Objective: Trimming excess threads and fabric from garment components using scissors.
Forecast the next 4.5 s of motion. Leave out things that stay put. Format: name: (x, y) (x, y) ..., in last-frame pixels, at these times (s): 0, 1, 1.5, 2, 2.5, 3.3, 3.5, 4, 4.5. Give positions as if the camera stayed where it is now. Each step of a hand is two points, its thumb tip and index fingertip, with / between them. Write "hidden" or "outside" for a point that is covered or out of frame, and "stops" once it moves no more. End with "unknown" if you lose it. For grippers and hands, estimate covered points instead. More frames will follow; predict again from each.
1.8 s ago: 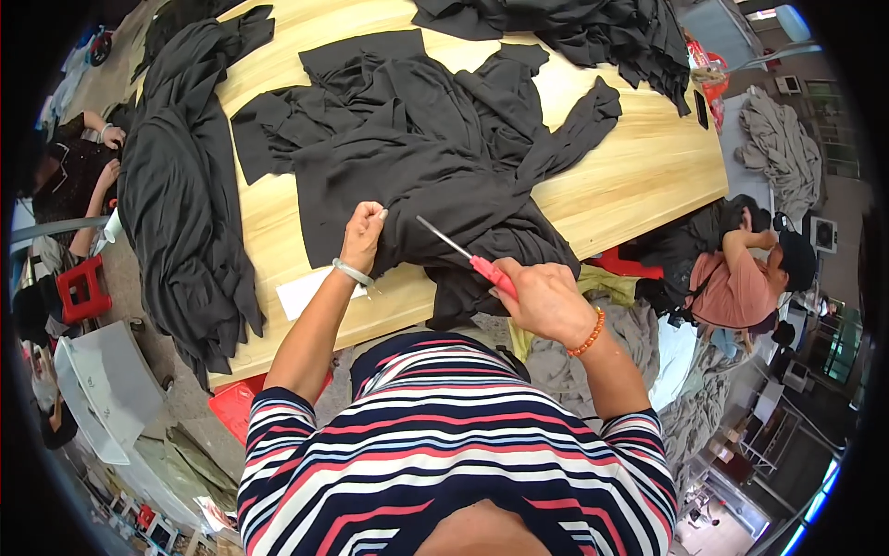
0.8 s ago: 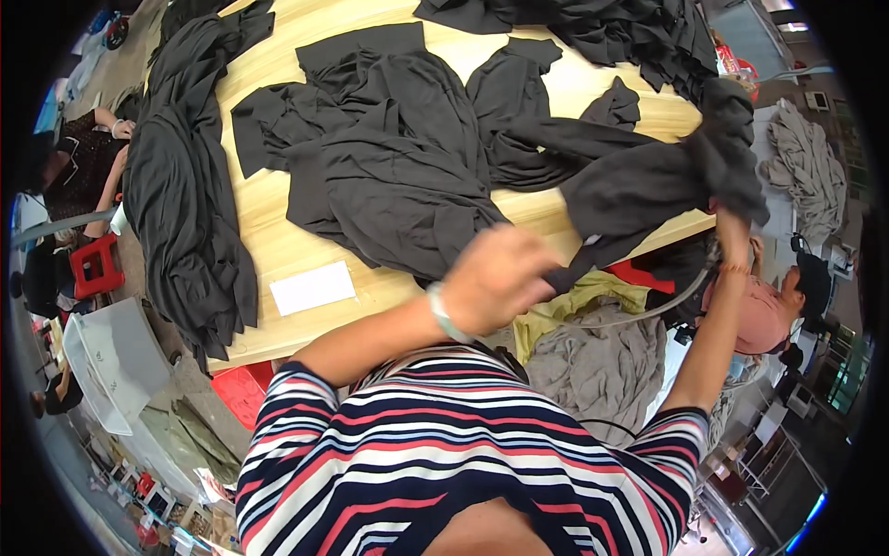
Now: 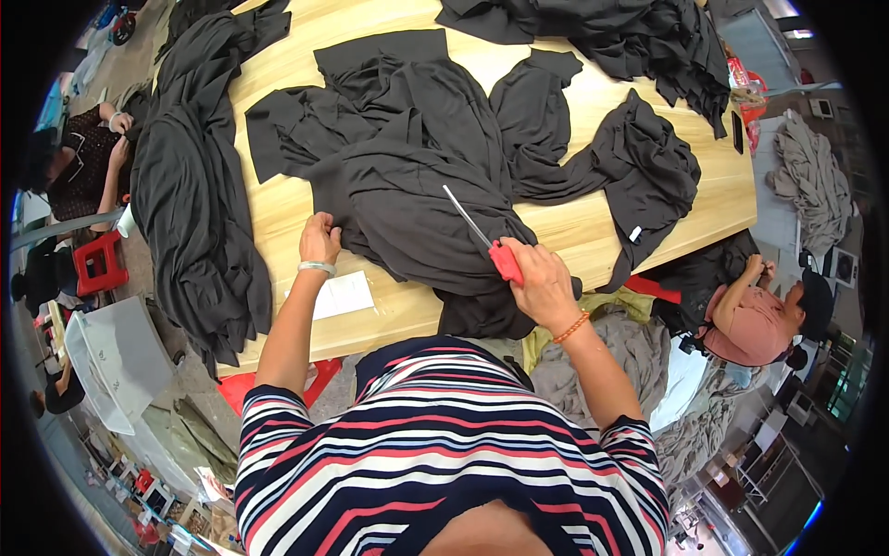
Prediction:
red-handled tool with metal shaft: (497, 253) (535, 205) (514, 221) (460, 259) (478, 242) (529, 217) (507, 238) (415, 198) (258, 142)
black garment: (414, 215) (472, 193) (460, 204) (452, 192) (458, 172) (657, 168) stops
left hand: (336, 227)/(327, 217) (452, 180)/(441, 149) (407, 189)/(407, 179) (369, 230)/(362, 218) (466, 214)/(468, 199) (350, 206)/(329, 175) (369, 208)/(355, 195) (315, 225)/(301, 211) (290, 206)/(274, 188)
right hand: (515, 278)/(507, 239) (546, 229)/(550, 206) (530, 247)/(529, 223) (481, 282)/(484, 256) (484, 243)/(480, 213) (530, 248)/(538, 216) (509, 263)/(514, 230) (428, 224)/(421, 188) (269, 163)/(272, 135)

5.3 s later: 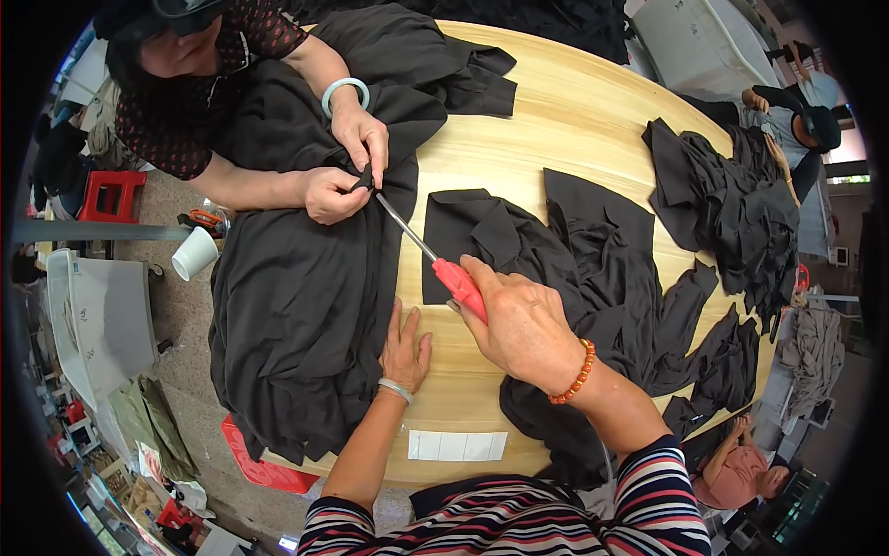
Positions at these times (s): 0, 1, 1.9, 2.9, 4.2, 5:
red-handled tool with metal shaft: (444, 270) (487, 317) (605, 419) (646, 385) (645, 412) (667, 379)
black garment: (549, 403) (549, 403) (568, 389) (650, 390) (663, 403) (683, 374)
left hand: (426, 337)/(416, 310) (419, 331)/(411, 307) (500, 367)/(492, 353) (566, 332)/(561, 305) (582, 393)/(584, 388) (633, 368)/(641, 358)
right hand: (466, 305)/(472, 263) (503, 351)/(510, 313) (605, 440)/(620, 414) (633, 408)/(657, 384) (652, 424)/(657, 405) (661, 398)/(673, 380)

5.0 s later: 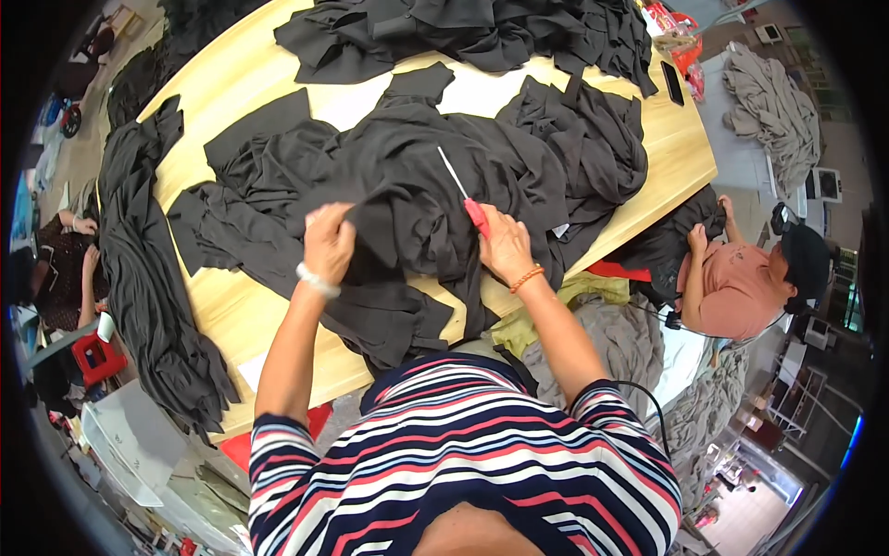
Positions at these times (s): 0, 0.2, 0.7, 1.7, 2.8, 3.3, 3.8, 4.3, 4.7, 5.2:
red-handled tool with metal shaft: (472, 208) (519, 173) (430, 154) (418, 264) (422, 307) (403, 322) (435, 270) (465, 221) (364, 280) (516, 218)
black garment: (424, 195) (407, 270) (345, 235) (344, 234) (351, 238) (355, 237) (559, 142) (567, 160) stops
black garment: (250, 236) (250, 236) (250, 236) (250, 236) (250, 236) (250, 236) (250, 236) (250, 236) (301, 264) (358, 231)
left hand: (345, 227)/(353, 211) (172, 372)/(194, 368) (313, 263)/(304, 251) (344, 261)/(331, 235) (332, 265)/(339, 261) (329, 272)/(334, 262) (506, 336)/(513, 321) (319, 266)/(311, 266) (257, 267)/(256, 269) (292, 256)/(288, 258)
right hand: (483, 234)/(482, 206) (520, 200)/(517, 169) (447, 180)/(436, 152) (447, 274)/(433, 257) (447, 317)/(439, 293) (433, 335)/(429, 315) (593, 187)/(585, 176) (467, 250)/(465, 222) (385, 293)/(375, 274) (513, 249)/(513, 224)

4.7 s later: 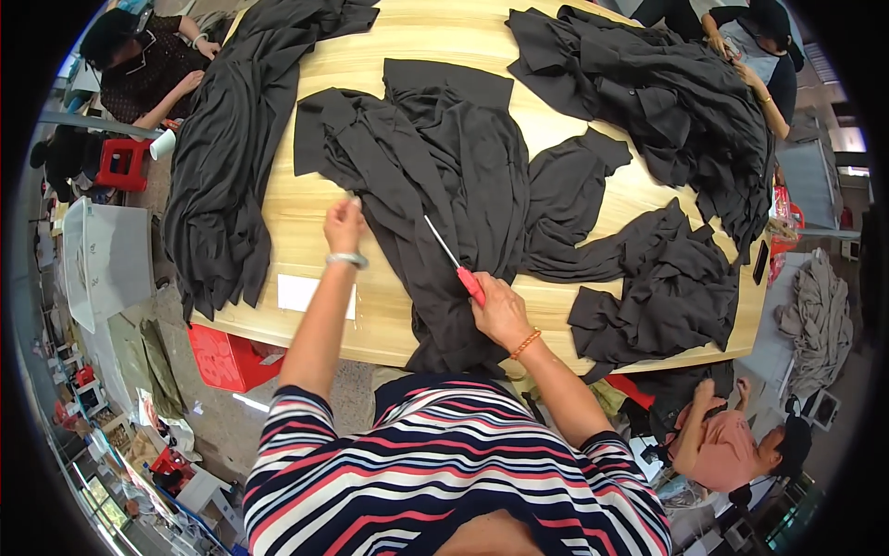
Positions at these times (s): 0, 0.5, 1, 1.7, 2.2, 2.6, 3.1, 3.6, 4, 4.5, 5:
red-handled tool with metal shaft: (465, 277) (614, 306) (502, 267) (524, 280) (507, 313) (489, 321) (491, 309) (508, 306) (487, 307) (481, 306) (597, 307)
black garment: (410, 222) (491, 231) (479, 218) (477, 218) (489, 223) (487, 231) (487, 228) (483, 234) (483, 232) (484, 229) (519, 268)
left hand: (365, 196)/(360, 197) (410, 211)/(405, 211) (448, 222)/(451, 204) (413, 222)/(419, 209) (443, 242)/(450, 246) (412, 216)/(429, 213) (420, 241)/(431, 237) (417, 229)/(414, 235) (405, 228)/(411, 232) (399, 232)/(406, 236) (558, 377)/(548, 374)
right hand: (477, 298)/(479, 277) (598, 328)/(607, 308) (505, 288)/(514, 272) (525, 299)/(532, 281) (513, 338)/(523, 322) (502, 345)/(512, 330) (500, 337)/(507, 317) (516, 326)/(521, 303) (500, 328)/(510, 316) (495, 329)/(507, 316) (582, 300)/(556, 283)

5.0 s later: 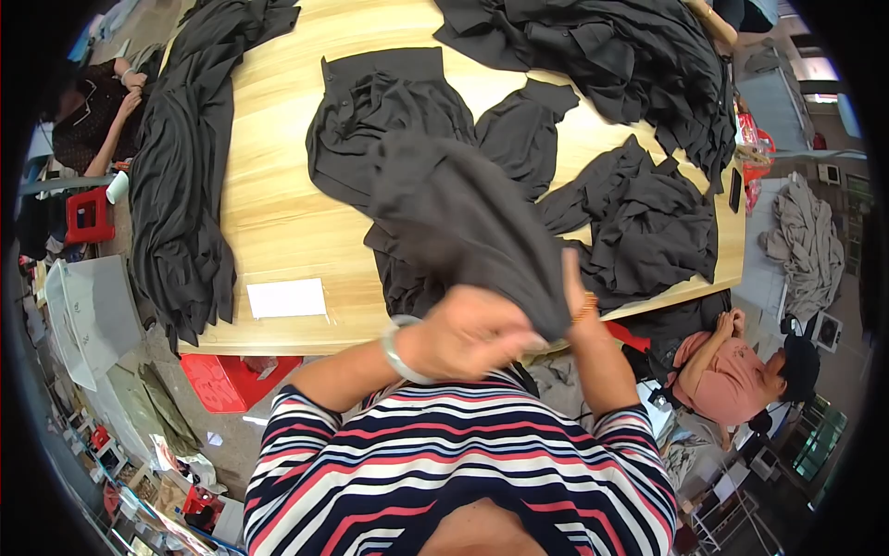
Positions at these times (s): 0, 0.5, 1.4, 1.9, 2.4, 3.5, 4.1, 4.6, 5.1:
red-handled tool with metal shaft: (566, 254) (649, 240) (383, 154) (451, 175) (407, 161) hidden (535, 229) (542, 241) (434, 264)
black garment: (472, 229) (649, 212) (649, 212) (649, 212) (649, 212) (649, 212) hidden hidden hidden
black garment: (382, 118) (382, 118) (384, 144) (404, 161) (399, 176) (572, 198) (637, 218) stops
black garment: (520, 139) (520, 139) (520, 139) (520, 139) (520, 139) (520, 139) (481, 167) (417, 185) (400, 181)
left hand: (526, 334)/(516, 332) (389, 163)/(370, 135) (377, 150)/(370, 116) (382, 107)/(374, 111) (363, 118)/(355, 111) (506, 245)/(517, 234) (454, 136)/(444, 122) (316, 167)/(291, 169) (275, 163)/(273, 182)
right hand: (548, 250)/(518, 238) (634, 254)/(647, 238) (398, 171)/(399, 153) (456, 198)/(462, 171) (422, 182)/(433, 171) (623, 254)/(641, 237) (541, 251)/(554, 224) (540, 261)/(544, 231) (452, 284)/(442, 251)

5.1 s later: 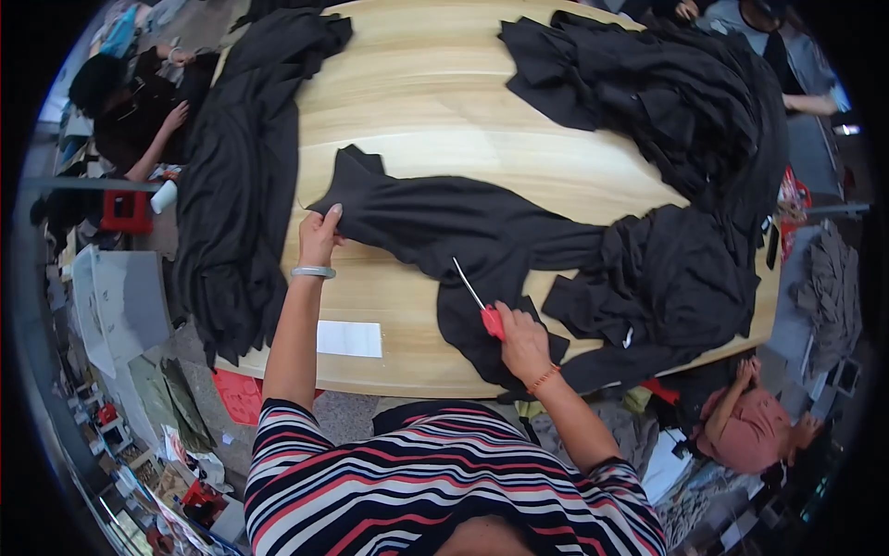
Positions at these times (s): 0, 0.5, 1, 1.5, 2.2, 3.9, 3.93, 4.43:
red-handled tool with metal shaft: (489, 317) (594, 289) (497, 247) (519, 284) (469, 290) (447, 322) (448, 321) hidden
black garment: (465, 236) (502, 229) (500, 227) (507, 222) (502, 226) (500, 231) (504, 234) (667, 292)
left hand: (334, 201)/(330, 220) (454, 187)/(445, 161) (460, 225)/(461, 189) (427, 219)/(422, 182) (426, 215)/(422, 216) (393, 187)/(393, 180) (398, 183)/(400, 178) (634, 350)/(645, 341)
right hand: (504, 337)/(498, 305) (587, 308)/(591, 280) (503, 273)/(509, 251) (523, 304)/(527, 279) (473, 317)/(484, 310) (461, 345)/(468, 337) (460, 342)/(467, 334) (636, 300)/(631, 266)

